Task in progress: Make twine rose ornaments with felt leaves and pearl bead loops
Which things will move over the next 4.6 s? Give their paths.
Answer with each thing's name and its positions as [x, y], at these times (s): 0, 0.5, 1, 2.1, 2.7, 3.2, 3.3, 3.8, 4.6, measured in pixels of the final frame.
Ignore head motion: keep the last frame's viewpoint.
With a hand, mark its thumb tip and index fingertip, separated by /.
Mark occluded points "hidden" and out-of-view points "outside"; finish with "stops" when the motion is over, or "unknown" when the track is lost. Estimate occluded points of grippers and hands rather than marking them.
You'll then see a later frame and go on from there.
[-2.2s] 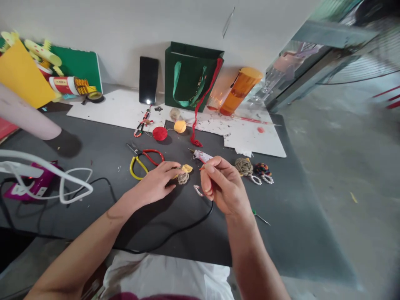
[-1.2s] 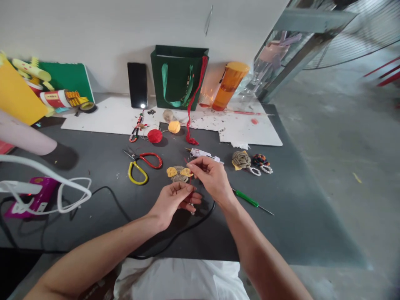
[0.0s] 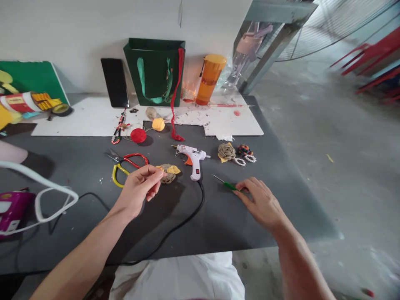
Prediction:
green-handled awl: [233, 187] [178, 212] [178, 189] [195, 191] [171, 177] [175, 179] [176, 180] stops
left hand: [168, 172]/[162, 180] [176, 213]/[166, 221] [170, 199]/[164, 207] [159, 166]/[160, 171] [162, 174]/[162, 184] [162, 175]/[163, 184] [162, 176]/[163, 185] [163, 176]/[158, 188] [161, 177]/[163, 187]
right hand: [236, 188]/[238, 193] [177, 216]/[162, 209] [170, 194]/[172, 201] [186, 195]/[183, 189] [164, 176]/[157, 172] [164, 180]/[159, 178] [166, 179]/[160, 180] [168, 177]/[164, 183] [164, 180]/[159, 182]

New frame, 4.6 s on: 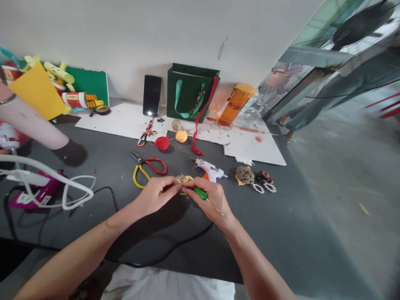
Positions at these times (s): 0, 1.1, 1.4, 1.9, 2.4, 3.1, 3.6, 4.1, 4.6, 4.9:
green-handled awl: [201, 193] [209, 217] [208, 215] [208, 214] [205, 215] [205, 215] [203, 216] [201, 214] [196, 207] [194, 208]
left hand: [182, 185]/[180, 195] [182, 178]/[184, 178] [182, 177]/[183, 179] [182, 177]/[183, 180] [182, 177]/[182, 180] [181, 176]/[182, 181] [182, 177]/[182, 181] [181, 177]/[181, 182] [181, 172]/[181, 180] [180, 172]/[179, 180]
right hand: [184, 188]/[179, 189] [198, 210]/[195, 206] [198, 207]/[194, 203] [199, 207]/[194, 204] [199, 208]/[189, 206] [199, 209]/[190, 208] [197, 209]/[188, 208] [198, 209]/[186, 207] [200, 215]/[185, 211] [198, 216]/[185, 213]

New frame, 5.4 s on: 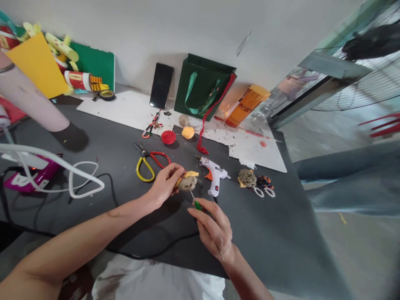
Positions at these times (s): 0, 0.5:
green-handled awl: [199, 207] [217, 201]
right hand: [201, 215]/[189, 211] [209, 206]/[199, 199]

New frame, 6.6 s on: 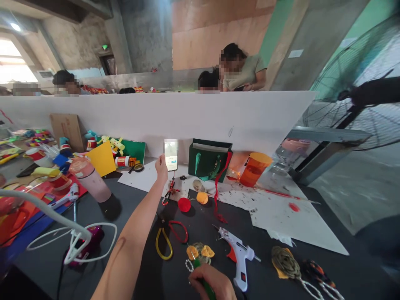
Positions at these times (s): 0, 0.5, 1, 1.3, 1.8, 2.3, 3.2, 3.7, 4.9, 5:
green-handled awl: hidden [209, 290] [205, 290] [205, 289] [204, 288] [203, 286] [202, 287] [213, 274] [270, 269] [270, 270]
black smartphone: [171, 154] [183, 145] [189, 139] [187, 138] [185, 137] [183, 136] [181, 142] [202, 158] [232, 194] [232, 195]
left hand: [165, 154]/[167, 157] [176, 145]/[181, 150] [183, 138]/[188, 144] [182, 136]/[186, 142] [179, 136]/[184, 142] [177, 136]/[182, 141] [175, 141]/[179, 145] [199, 156]/[202, 160] [249, 206]/[247, 203] [251, 207]/[247, 205]

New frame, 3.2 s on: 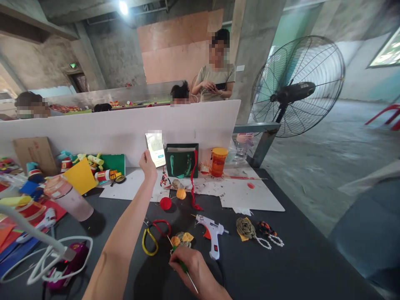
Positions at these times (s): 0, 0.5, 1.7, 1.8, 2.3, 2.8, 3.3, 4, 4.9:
green-handled awl: [182, 266] [191, 252] [226, 232] [226, 232] [227, 232] [226, 231] [234, 233] [210, 240] [206, 240]
pearl bead loop: [209, 239] [209, 239] [209, 239] [209, 239] [209, 239] [209, 239] [209, 239] hidden [182, 256]
black smartphone: [156, 149] [175, 160] [202, 185] [202, 186] [204, 186] [207, 187] [217, 183] [301, 245] [301, 245]
left hand: [147, 149]/[152, 152] [167, 158]/[172, 161] [203, 187]/[205, 187] [204, 187]/[205, 188] [200, 185]/[204, 187] [201, 186]/[206, 187] [211, 188]/[215, 183] [202, 236]/[199, 232] [192, 244]/[185, 242]
right hand: [174, 263]/[171, 269] [179, 247]/[177, 251] [215, 217]/[211, 222] [215, 218]/[211, 221] [215, 217]/[211, 222] [215, 216]/[211, 221] [223, 216]/[217, 217] [201, 230]/[194, 226] [193, 231]/[190, 227]

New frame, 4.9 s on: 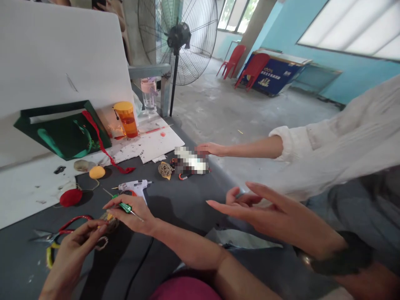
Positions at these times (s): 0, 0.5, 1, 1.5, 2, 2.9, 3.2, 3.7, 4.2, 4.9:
green-handled awl: [126, 208] [129, 208] [114, 229] [125, 228] [136, 222] [135, 240] [134, 243] stops
twine rose with yellow felt leaves: [112, 218] [100, 227] [97, 228] [93, 229] [107, 223] [102, 221] stops
left hand: [109, 225]/[106, 225] [88, 220]/[92, 225] [84, 225]/[90, 227] [108, 234]/[112, 244] [106, 222]/[102, 213] [108, 224]/[109, 209] [108, 224]/[109, 205] [110, 224]/[112, 207] [109, 223]/[114, 214] [109, 223]/[109, 216]
right hand: [108, 211]/[102, 210] [115, 213]/[111, 206] [94, 248]/[98, 228] [109, 235]/[108, 236] [124, 227]/[126, 234] [127, 247]/[130, 255] [126, 249]/[130, 259] [127, 248]/[127, 258] [126, 250]/[126, 260] [123, 250]/[124, 259]

